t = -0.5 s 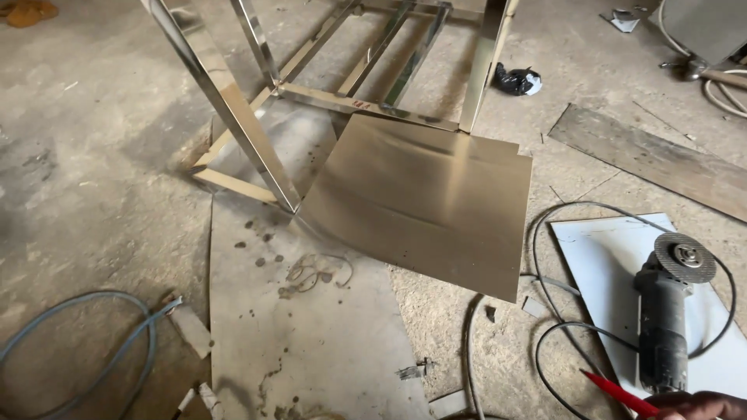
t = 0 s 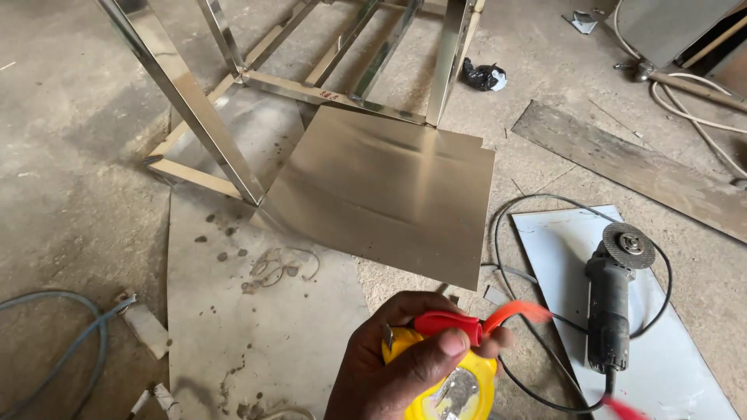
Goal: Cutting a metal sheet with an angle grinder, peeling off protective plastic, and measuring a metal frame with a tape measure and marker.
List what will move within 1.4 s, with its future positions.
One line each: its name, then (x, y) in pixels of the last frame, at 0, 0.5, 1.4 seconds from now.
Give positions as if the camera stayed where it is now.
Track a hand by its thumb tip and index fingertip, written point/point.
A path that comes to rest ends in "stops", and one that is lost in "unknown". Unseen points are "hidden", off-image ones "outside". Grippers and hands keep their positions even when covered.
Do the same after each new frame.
yellow tape measure with orange strap: (449, 383) (410, 365) (335, 364)
red marker pen: hidden (517, 393) (430, 349)
red marker cap: (445, 325) (464, 364) (418, 334)
left hand: (456, 339)/(461, 324) (485, 385)/(478, 371) (334, 334)/(334, 335)

